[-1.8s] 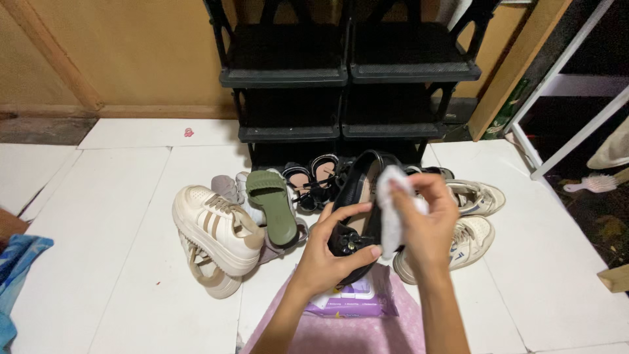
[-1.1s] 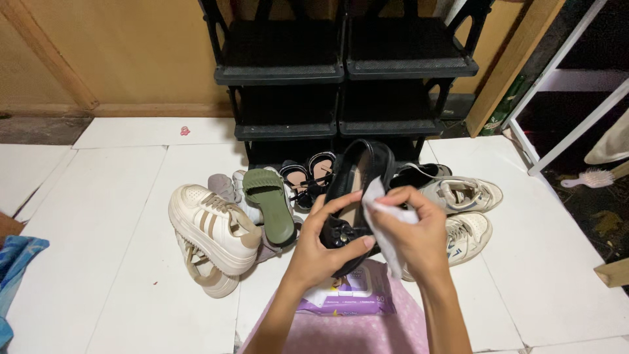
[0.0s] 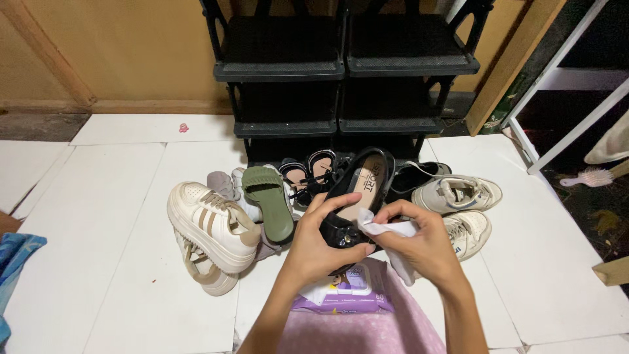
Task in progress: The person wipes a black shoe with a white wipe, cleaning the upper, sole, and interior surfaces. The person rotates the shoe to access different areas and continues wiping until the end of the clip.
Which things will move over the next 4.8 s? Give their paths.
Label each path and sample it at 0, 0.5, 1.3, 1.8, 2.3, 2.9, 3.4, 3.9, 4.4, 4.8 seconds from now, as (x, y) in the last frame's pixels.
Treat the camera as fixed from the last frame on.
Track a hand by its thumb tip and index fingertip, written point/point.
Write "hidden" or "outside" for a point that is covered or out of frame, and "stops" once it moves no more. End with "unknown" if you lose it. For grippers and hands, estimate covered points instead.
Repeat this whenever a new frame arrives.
black patent shoe: (359, 204) (367, 206) (368, 208) (367, 206) (353, 194) (358, 206) (355, 206) (341, 198) (341, 192) (350, 201)
white wipe: (387, 234) (370, 234) (382, 242) (400, 230) (370, 267) (405, 216) (393, 223) (373, 269) (368, 255) (381, 219)
left hand: (369, 252)/(358, 196) (365, 261)/(363, 202) (368, 259)/(368, 207) (377, 258)/(363, 215) (346, 209)/(350, 194) (347, 216)/(355, 208) (345, 217)/(353, 209) (331, 208)/(340, 195) (330, 205)/(340, 192) (337, 212)/(346, 198)
right hand: (375, 232)/(378, 226) (370, 240)/(366, 228) (380, 221)/(373, 216) (396, 204)/(404, 197) (356, 247)/(362, 243) (408, 187)/(407, 181) (386, 197)/(394, 199) (362, 246)/(369, 248) (364, 238)/(367, 233) (379, 202)/(382, 199)

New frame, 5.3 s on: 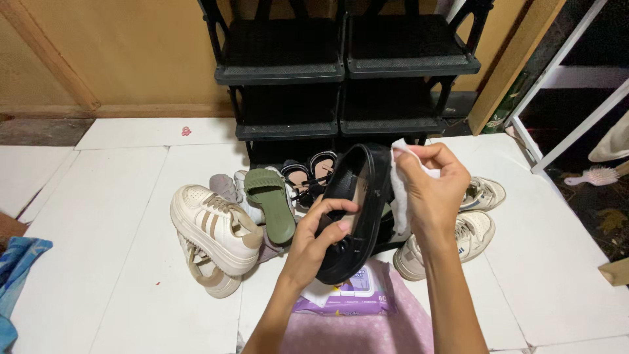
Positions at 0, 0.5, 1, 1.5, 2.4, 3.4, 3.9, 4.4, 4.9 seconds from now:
black patent shoe: (356, 210) (344, 197) (331, 189) (329, 200) (358, 212) (357, 218) (354, 216) stops
white wipe: (401, 185) (374, 226) (347, 261) (386, 236) (393, 219) (391, 213) (376, 216) (371, 261) (398, 228)
left hand: (344, 225)/(352, 214) (333, 201)/(344, 192) (330, 195)/(340, 188) (302, 205)/(348, 186) (360, 262)/(362, 215) (359, 270)/(367, 226) (357, 260)/(361, 217) (350, 263)/(362, 212) (353, 261)/(365, 217)
right hand: (401, 153)/(405, 155) (370, 201)/(374, 201) (338, 251)/(342, 242) (403, 214)/(392, 207) (388, 206)/(398, 204) (394, 191)/(396, 160) (376, 195)/(387, 154) (353, 250)/(395, 154) (393, 199)/(400, 160)

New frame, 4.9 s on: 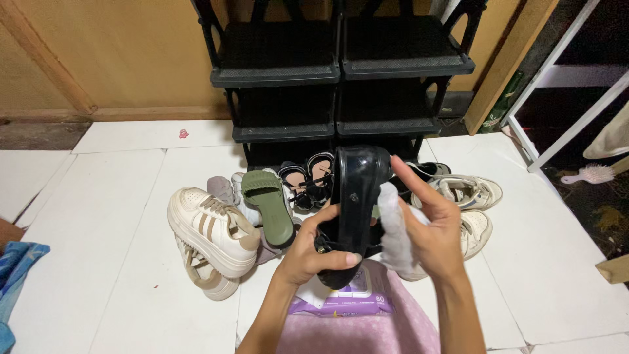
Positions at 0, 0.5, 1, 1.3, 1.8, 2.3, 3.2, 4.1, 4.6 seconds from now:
black patent shoe: (354, 213) (352, 216) (348, 214) (346, 212) (349, 215) (352, 208) (340, 202) (343, 199) (332, 195)
white wipe: (395, 228) (390, 226) (387, 230) (418, 227) (392, 223) (376, 233) (369, 218) (374, 222) (366, 232)
left hand: (350, 262)/(362, 217) (352, 268)/(362, 219) (351, 263)/(359, 215) (348, 263)/(360, 218) (349, 265)/(360, 216) (350, 259)/(358, 213) (339, 205)/(344, 188) (346, 203)/(347, 188) (335, 195)/(336, 199)
right hand: (389, 199)/(396, 160) (389, 209)/(399, 167) (392, 213)/(396, 176) (424, 200)/(424, 199) (388, 195)/(391, 187) (349, 240)/(365, 231) (355, 195)/(363, 196) (365, 207)/(374, 213) (349, 218)/(362, 223)

